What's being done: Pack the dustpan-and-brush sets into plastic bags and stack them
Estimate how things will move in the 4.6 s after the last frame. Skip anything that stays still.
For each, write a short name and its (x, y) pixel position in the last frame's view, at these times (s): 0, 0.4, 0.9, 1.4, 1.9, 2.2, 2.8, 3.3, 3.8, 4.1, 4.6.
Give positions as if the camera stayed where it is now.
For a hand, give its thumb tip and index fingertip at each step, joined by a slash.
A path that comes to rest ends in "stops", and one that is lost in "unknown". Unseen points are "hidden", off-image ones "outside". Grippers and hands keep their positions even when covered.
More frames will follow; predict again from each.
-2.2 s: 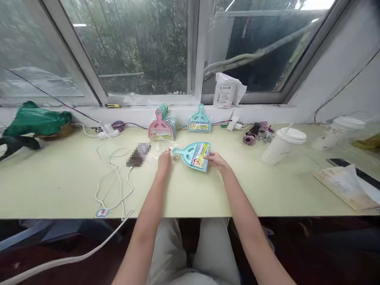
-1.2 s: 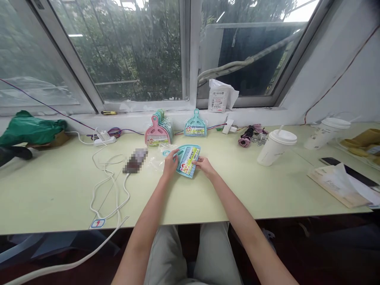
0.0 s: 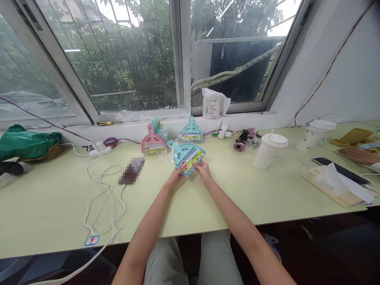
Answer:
teal dustpan-and-brush set: (188, 157) (189, 155) (190, 155) (190, 153) (184, 156) (181, 157) (188, 161) (195, 156) (190, 155) (190, 151) (190, 132)
clear plastic bag: (185, 156) (188, 155) (189, 156) (190, 155) (185, 158) (182, 159) (188, 162) (195, 156) (190, 156) (190, 151) (190, 132)
left hand: (185, 164)/(187, 161) (190, 168)/(189, 161) (190, 167)/(190, 162) (186, 163)/(184, 158) (179, 163)/(176, 158) (173, 164)/(175, 161) (182, 167)/(181, 163) (189, 173)/(187, 161) (177, 164)/(173, 157) (179, 159)/(179, 157) (180, 140)/(179, 135)
right hand: (192, 163)/(194, 160) (193, 162)/(195, 160) (194, 162)/(197, 160) (195, 161)/(198, 158) (201, 158)/(200, 160) (199, 162)/(196, 155) (200, 162)/(202, 154) (204, 161)/(209, 159) (201, 160)/(205, 159) (200, 155)/(204, 156) (199, 137)/(202, 131)

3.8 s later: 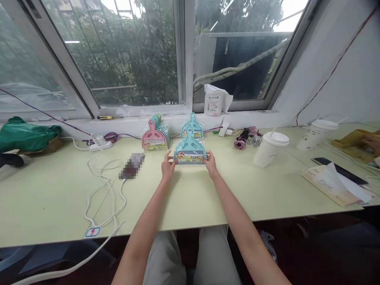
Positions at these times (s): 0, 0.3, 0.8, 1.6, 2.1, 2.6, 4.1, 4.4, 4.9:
teal dustpan-and-brush set: (190, 151) (191, 148) (191, 129) stops
clear plastic bag: (190, 152) (191, 148) (191, 130) stops
left hand: (178, 160)/(174, 153) (179, 156)/(179, 153) (180, 136)/(179, 132) (182, 139)/(178, 133) (181, 151)/(181, 146) (181, 154)/(183, 152) (181, 153)/(184, 152) (172, 150)/(175, 146) (150, 144)/(143, 143)
right hand: (201, 157)/(205, 156) (201, 152)/(204, 153) (200, 134)/(203, 129) (199, 132)/(203, 126) (194, 148)/(192, 148) (191, 144)/(190, 138) (192, 143)/(189, 141) (189, 156)/(187, 152) (189, 163)/(185, 160)

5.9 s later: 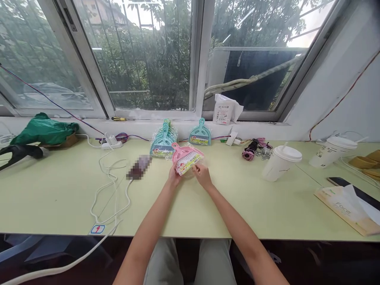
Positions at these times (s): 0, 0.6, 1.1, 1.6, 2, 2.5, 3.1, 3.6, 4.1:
pink dustpan-and-brush set: (186, 158) (186, 157) (193, 164) (199, 159) (200, 161) (188, 165) (191, 172) (192, 173) (192, 169)
clear plastic bag: (186, 159) (186, 159) (188, 165) (155, 156) (116, 157) stops
colorful paper label: (189, 164) (191, 164) (196, 164) (204, 159) (204, 162) (198, 165) (238, 169) stops
left hand: (178, 160)/(183, 159) (178, 161)/(182, 159) (182, 161)/(187, 164) (144, 160)/(149, 158) (164, 158)/(166, 156) (179, 161)/(180, 160) (185, 164)/(188, 161) (188, 164)/(193, 162) (187, 165)/(187, 158)
right hand: (194, 166)/(192, 171) (196, 163)/(195, 165) (198, 165)/(201, 162) (206, 162)/(208, 158) (205, 163)/(208, 160) (199, 166)/(199, 167) (191, 168)/(191, 165) (197, 165)/(196, 168) (194, 163)/(196, 165)

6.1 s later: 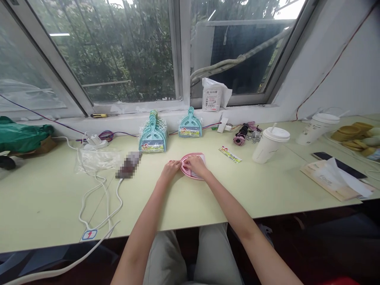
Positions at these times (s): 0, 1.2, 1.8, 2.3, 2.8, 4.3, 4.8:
pink dustpan-and-brush set: (192, 166) (176, 157) (175, 157) (178, 156) (179, 155) (183, 155) (190, 150)
clear plastic bag: (97, 161) (97, 161) (97, 161) (97, 161) (97, 161) (88, 152) (144, 165)
colorful paper label: (230, 154) (228, 152) (200, 155) (191, 155) (185, 158) (188, 156) (195, 153)
left hand: (178, 167)/(183, 166) (170, 158)/(168, 155) (171, 159)/(167, 153) (175, 157)/(171, 154) (181, 161)/(174, 150) (86, 163)/(82, 157) (135, 153)/(132, 147)
right hand: (184, 164)/(184, 165) (214, 153)/(216, 150) (200, 158)/(198, 153) (192, 153)/(192, 150) (184, 159)/(191, 149) (188, 158)/(190, 155) (195, 154)/(197, 152)

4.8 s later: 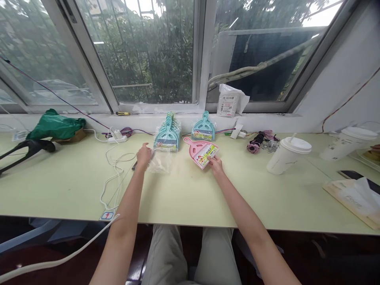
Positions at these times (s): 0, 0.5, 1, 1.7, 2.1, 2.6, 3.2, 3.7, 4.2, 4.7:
pink dustpan-and-brush set: (202, 152) (193, 160) (188, 160) (192, 154) (194, 152) (194, 152) (196, 151) (197, 151) (199, 154) (196, 151)
clear plastic bag: (159, 161) (164, 161) (170, 156) (183, 149) (188, 148) (193, 151) (196, 151) (198, 152) (199, 155) (196, 152)
colorful paper label: (207, 155) (201, 160) (195, 160) (197, 156) (200, 155) (199, 155) (201, 156) (201, 159) (203, 160) (200, 157)
left hand: (152, 149)/(149, 143) (166, 165)/(168, 166) (173, 158)/(175, 155) (176, 150)/(171, 148) (179, 153)/(176, 146) (188, 156)/(187, 151) (194, 160)/(195, 155) (197, 162)/(196, 155) (198, 162)/(197, 154) (195, 161)/(193, 153)
right hand: (206, 156)/(209, 154) (201, 161)/(202, 158) (195, 161)/(196, 158) (197, 158)/(199, 156) (200, 157)/(201, 155) (199, 157)/(200, 155) (199, 157)/(203, 154) (205, 154)/(205, 156) (205, 157)/(206, 157) (201, 158)/(203, 156)

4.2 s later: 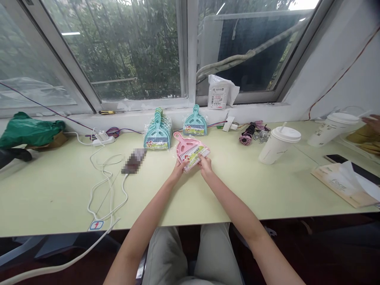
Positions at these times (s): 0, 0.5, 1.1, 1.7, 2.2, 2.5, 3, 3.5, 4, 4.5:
pink dustpan-and-brush set: (191, 151) (187, 148) (177, 150) (177, 154) (177, 152) (174, 150) (177, 154) (175, 153) (178, 154) (184, 157)
clear plastic bag: (191, 152) (187, 149) (177, 152) (177, 155) (177, 153) (174, 152) (177, 154) (177, 154) (179, 155) (184, 158)
colorful paper label: (195, 157) (192, 153) (180, 154) (180, 158) (181, 155) (177, 152) (179, 158) (176, 155) (180, 157) (188, 159)
left hand: (190, 160)/(189, 151) (186, 159)/(184, 150) (172, 157)/(173, 152) (171, 159)/(172, 155) (170, 157)/(173, 154) (169, 156)/(170, 152) (170, 158)/(171, 154) (167, 158)/(168, 153) (169, 160)/(171, 156) (180, 165)/(179, 158)
right hand: (198, 153)/(198, 153) (193, 155)/(195, 152) (186, 165)/(184, 159) (184, 167)/(181, 167) (179, 167)/(175, 166) (186, 160)/(182, 155) (185, 163)/(183, 165) (200, 155)/(193, 152) (194, 156)/(193, 150) (199, 152)/(197, 153)

